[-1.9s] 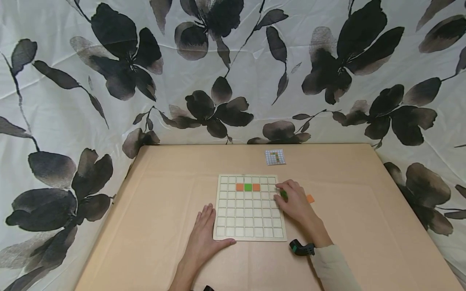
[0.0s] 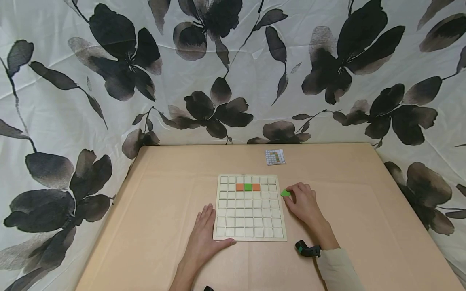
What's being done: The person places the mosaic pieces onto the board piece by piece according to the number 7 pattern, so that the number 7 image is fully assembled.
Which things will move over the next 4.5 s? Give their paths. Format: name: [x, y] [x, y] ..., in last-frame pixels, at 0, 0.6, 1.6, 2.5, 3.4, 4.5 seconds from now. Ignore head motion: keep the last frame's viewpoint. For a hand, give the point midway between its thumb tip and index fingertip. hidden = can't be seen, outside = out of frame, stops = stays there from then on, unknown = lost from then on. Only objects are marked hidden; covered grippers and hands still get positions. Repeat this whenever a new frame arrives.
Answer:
green square mosaic tile: [285, 194] [285, 193] [281, 193] [273, 193] [263, 194] [256, 196]
right hand: [285, 195] [285, 193] [281, 193] [273, 193] [264, 194] [256, 196]

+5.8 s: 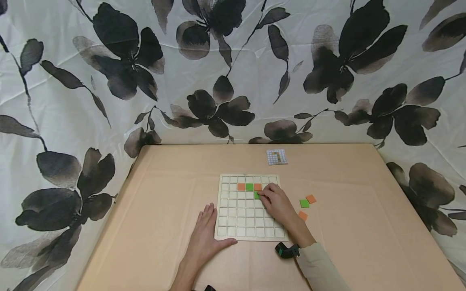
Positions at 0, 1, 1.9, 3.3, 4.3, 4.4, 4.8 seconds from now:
right hand: [257, 197] [262, 193] [271, 192] [288, 199] [302, 196] [303, 196] [307, 198]

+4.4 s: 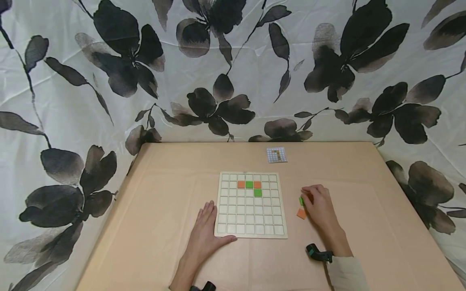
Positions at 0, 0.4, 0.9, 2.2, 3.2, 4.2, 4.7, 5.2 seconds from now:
orange square mosaic tile: hidden hidden hidden [311, 195] [308, 192] [293, 191] [284, 192] [277, 192]
right hand: [303, 194] [307, 196] [309, 197] [311, 196] [308, 193] [293, 192] [284, 193] [276, 194]

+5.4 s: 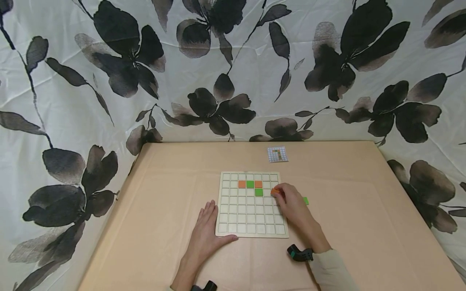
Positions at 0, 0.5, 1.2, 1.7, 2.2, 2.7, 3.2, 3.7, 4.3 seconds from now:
orange square mosaic tile: [275, 192] [269, 193] [261, 197] [260, 199] stops
right hand: [274, 193] [267, 195] [259, 198] [258, 200] [258, 201] [258, 202] [258, 202] [260, 201] [264, 200]

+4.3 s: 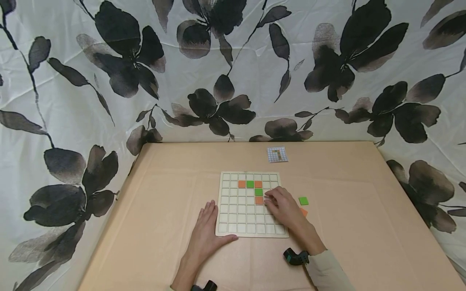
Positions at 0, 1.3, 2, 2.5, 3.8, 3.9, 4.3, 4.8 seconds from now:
right hand: [264, 200] [282, 197] [292, 198] [297, 199] [305, 201] stops

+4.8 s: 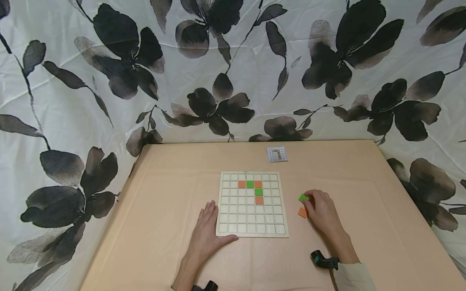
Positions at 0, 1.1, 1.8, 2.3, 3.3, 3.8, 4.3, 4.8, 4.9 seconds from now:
green square mosaic tile: [304, 198] [297, 198] [286, 199] [277, 200] [262, 206] [260, 209] stops
right hand: [305, 199] [297, 199] [286, 199] [277, 201] [263, 207] [259, 209] stops

